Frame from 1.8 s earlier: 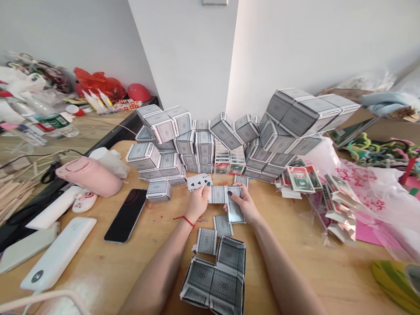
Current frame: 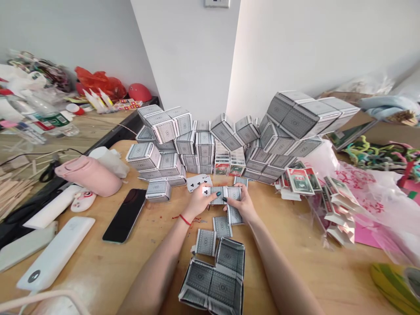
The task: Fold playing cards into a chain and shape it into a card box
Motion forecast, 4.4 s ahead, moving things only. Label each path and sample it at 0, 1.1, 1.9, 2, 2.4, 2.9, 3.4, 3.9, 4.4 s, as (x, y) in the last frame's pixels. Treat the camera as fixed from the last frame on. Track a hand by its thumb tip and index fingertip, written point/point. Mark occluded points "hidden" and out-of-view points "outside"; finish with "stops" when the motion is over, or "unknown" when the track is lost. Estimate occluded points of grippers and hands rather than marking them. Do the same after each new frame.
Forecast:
left hand: (218, 193)/(213, 189) (216, 193)/(211, 190) (215, 194)/(210, 192) (215, 194)/(211, 192) (203, 183)/(211, 189) (214, 193)/(221, 192) (215, 195)/(220, 192) (216, 193)/(217, 194) (215, 190)/(215, 201)

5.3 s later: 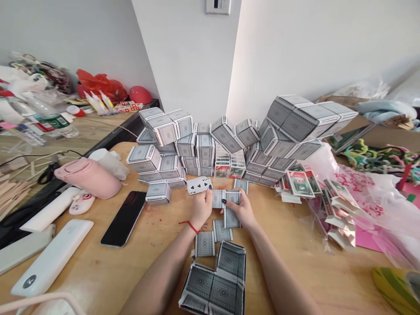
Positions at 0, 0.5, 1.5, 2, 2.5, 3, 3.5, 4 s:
chain of folded playing cards: (228, 204) (228, 204) (227, 200) (230, 200) (225, 201) (224, 202) (213, 197) (213, 197)
four of clubs playing card: (199, 186) (199, 186) (201, 182) (205, 184) (218, 185) (226, 191) (235, 190) (237, 189)
left hand: (211, 190)/(208, 204) (210, 188)/(207, 203) (204, 189)/(208, 184) (198, 189)/(204, 182) (213, 200)/(221, 192) (210, 196)/(213, 196) (205, 189)/(205, 183) (205, 189)/(203, 183)
right hand: (225, 202)/(233, 195) (225, 201)/(232, 194) (228, 197)/(235, 193) (231, 196)/(232, 193) (233, 195)/(230, 194) (227, 197)/(229, 198) (239, 191)/(244, 181) (243, 190)/(245, 185)

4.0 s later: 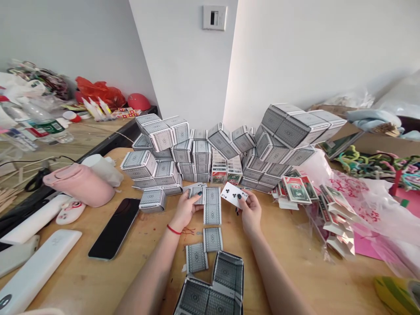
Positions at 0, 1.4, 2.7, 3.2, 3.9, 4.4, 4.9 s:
chain of folded playing cards: (209, 204) (210, 206) (209, 209) (210, 210) (213, 212) stops
four of clubs playing card: (234, 196) (235, 196) (231, 203) stops
left hand: (202, 196)/(200, 189) (203, 197)/(202, 189) (203, 197)/(201, 192) (204, 198)/(201, 192) (207, 200)/(204, 194) (207, 201)/(204, 193) (210, 201)/(208, 195)
right hand: (241, 197)/(243, 192) (241, 198)/(242, 193) (236, 201)/(235, 198) (234, 201)/(234, 200) stops

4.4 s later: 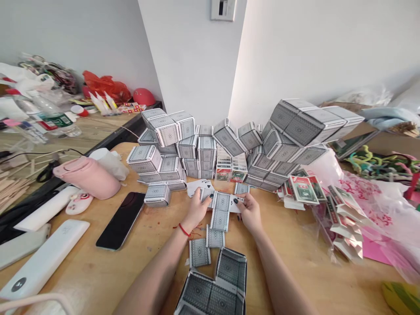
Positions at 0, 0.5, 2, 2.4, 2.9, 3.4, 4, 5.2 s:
left hand: (211, 198)/(208, 189) (214, 198)/(211, 191) (214, 203)/(211, 195) stops
right hand: (236, 200)/(236, 199) (236, 199)/(236, 197) (232, 200)/(237, 213) (230, 202)/(234, 211) (234, 198)/(235, 204) (229, 203)/(232, 203) (229, 203)/(230, 200) (235, 200)/(232, 205)

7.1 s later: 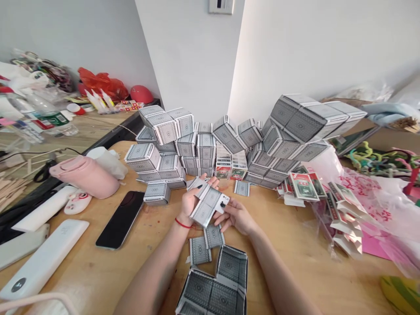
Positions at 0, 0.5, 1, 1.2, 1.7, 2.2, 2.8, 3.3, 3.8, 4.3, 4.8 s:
chain of folded playing cards: (206, 205) (199, 207) (200, 209) (201, 210) (202, 210) (203, 211) (203, 209) (211, 211) (220, 212) (224, 215) (225, 210)
four of clubs playing card: (222, 203) (216, 206) (217, 207) (218, 208) (219, 209) (220, 209) (220, 207) (229, 205) (234, 202) (237, 203) (238, 200)
left hand: (202, 186)/(207, 176) (198, 180)/(199, 171) (198, 182)/(196, 176) (201, 184)/(196, 177) (204, 185)/(199, 181) (206, 186)/(201, 181) (196, 180)/(196, 185) (202, 181)/(206, 185) (209, 188)/(208, 189) (218, 196)/(219, 196) (212, 191)/(211, 191)
right hand: (222, 206)/(224, 206) (216, 207)/(217, 211) (215, 210)/(217, 216) (216, 211)/(218, 216) (217, 212)/(219, 218) (217, 213)/(219, 220) (217, 208)/(219, 214) (220, 202)/(219, 206) (224, 199)/(225, 202) (227, 200)/(231, 207) (230, 197)/(231, 199)

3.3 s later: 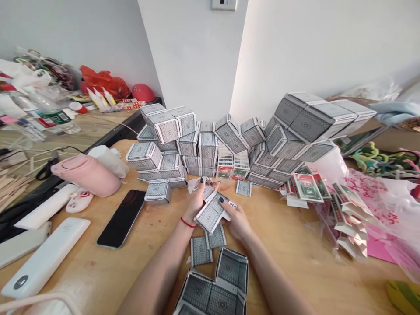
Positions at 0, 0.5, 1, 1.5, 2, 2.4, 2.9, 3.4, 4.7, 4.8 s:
chain of folded playing cards: (212, 211) (221, 212) (226, 216) (226, 211) (225, 211) (229, 213) (229, 213) (223, 209) (225, 212) (225, 212)
four of clubs playing card: (231, 206) (236, 203) (239, 203) (239, 200) (239, 200) (243, 201) (241, 200) (236, 201) stops
left hand: (204, 181)/(207, 184) (211, 188)/(210, 189) (220, 196)/(221, 196) (214, 191)/(212, 191) (215, 190)/(215, 189) (217, 192)/(216, 196) (216, 193)/(216, 196) (210, 189)/(209, 191) (213, 192)/(212, 195) (213, 192)/(212, 195)
right hand: (221, 202)/(221, 206) (226, 200)/(226, 202) (229, 200)/(233, 207) (232, 197)/(233, 199) (232, 198)/(233, 194) (235, 198)/(235, 195) (234, 198)/(235, 195) (237, 197)/(239, 200) (238, 202)/(240, 204) (237, 202)/(240, 204)

